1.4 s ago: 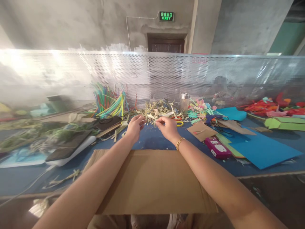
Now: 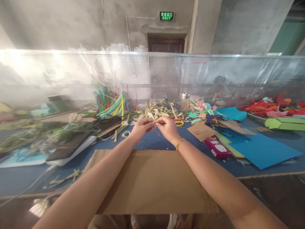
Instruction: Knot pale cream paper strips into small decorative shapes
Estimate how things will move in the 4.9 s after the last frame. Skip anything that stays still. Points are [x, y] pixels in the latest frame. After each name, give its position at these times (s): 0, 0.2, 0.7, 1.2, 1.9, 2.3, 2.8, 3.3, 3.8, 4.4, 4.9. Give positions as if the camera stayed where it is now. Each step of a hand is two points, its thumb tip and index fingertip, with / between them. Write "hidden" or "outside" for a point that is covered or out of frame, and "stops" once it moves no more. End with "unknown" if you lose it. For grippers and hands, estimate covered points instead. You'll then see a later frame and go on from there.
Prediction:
right hand: [156, 124]/[156, 124] [156, 124]/[156, 123] [157, 124]/[156, 124] [159, 119]/[157, 122] [155, 123]/[155, 124] [154, 123]/[154, 125] [154, 122]/[154, 122] [156, 122]/[156, 124] [156, 122]/[156, 123] [155, 124]/[151, 125] [152, 125]/[151, 128]

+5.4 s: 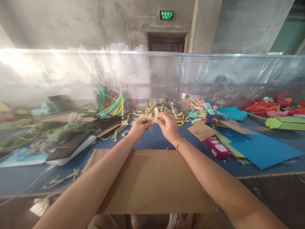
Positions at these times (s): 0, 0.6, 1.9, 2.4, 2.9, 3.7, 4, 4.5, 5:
knotted cream paper strip: [155, 119] [156, 119] [151, 120] [153, 122] [152, 127] [154, 120] [155, 120] [150, 118] [151, 120]
left hand: [156, 123]/[155, 122] [157, 125]/[155, 120] [151, 119]/[149, 119] [154, 124]/[154, 124] [153, 129]/[153, 128] [155, 125]/[155, 121] [156, 124]/[154, 120] [148, 118]/[147, 119] [150, 120]/[148, 119]
right hand: [156, 119]/[157, 121] [158, 119]/[160, 122] [154, 123]/[154, 121] [154, 122]/[154, 123] [152, 127]/[156, 127] [156, 119]/[157, 122] [155, 119]/[156, 123] [155, 120]/[152, 120] [154, 120]/[153, 122]

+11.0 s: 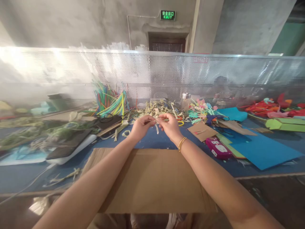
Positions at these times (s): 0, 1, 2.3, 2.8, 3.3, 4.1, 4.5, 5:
right hand: [158, 118]/[159, 118] [164, 113]/[163, 116] [159, 116]/[160, 122] [159, 117]/[161, 119] [155, 121]/[158, 124] stops

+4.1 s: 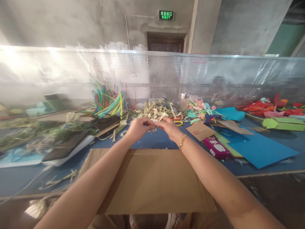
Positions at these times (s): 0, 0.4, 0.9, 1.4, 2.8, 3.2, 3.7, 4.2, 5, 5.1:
left hand: [155, 127]/[153, 127] [153, 127]/[151, 126] [153, 126]/[152, 120] [154, 126]/[151, 126] [154, 124]/[155, 125] [157, 127]/[155, 128] [158, 127]/[159, 128] [154, 124]/[151, 124] [154, 123]/[151, 122] [154, 123]/[151, 122]
right hand: [154, 123]/[158, 123] [157, 121]/[159, 121] [155, 122]/[156, 121] [154, 122]/[155, 121] [155, 120]/[156, 122] [156, 120]/[157, 122] [159, 116]/[160, 119] [164, 110]/[162, 115] [154, 122]/[156, 126] [154, 122]/[157, 126]

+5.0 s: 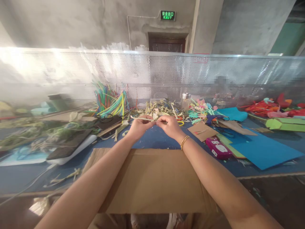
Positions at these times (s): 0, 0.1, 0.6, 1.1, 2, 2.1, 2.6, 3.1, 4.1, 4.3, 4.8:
left hand: [156, 123]/[153, 122] [156, 123]/[153, 122] [157, 123]/[157, 123] [158, 124]/[159, 125] [157, 126]/[160, 123] [158, 127]/[159, 122] [158, 125]/[158, 122] [158, 123]/[159, 125] [151, 119]/[150, 125] [151, 118]/[152, 124] [153, 121]/[154, 121]
right hand: [156, 122]/[158, 126] [156, 122]/[158, 126] [160, 119]/[159, 121] [158, 119]/[160, 122] [162, 116]/[165, 121] [162, 115]/[165, 121] [159, 117]/[160, 122] [159, 118]/[158, 121] [163, 115]/[157, 120] [153, 122]/[153, 121] [157, 120]/[160, 120]

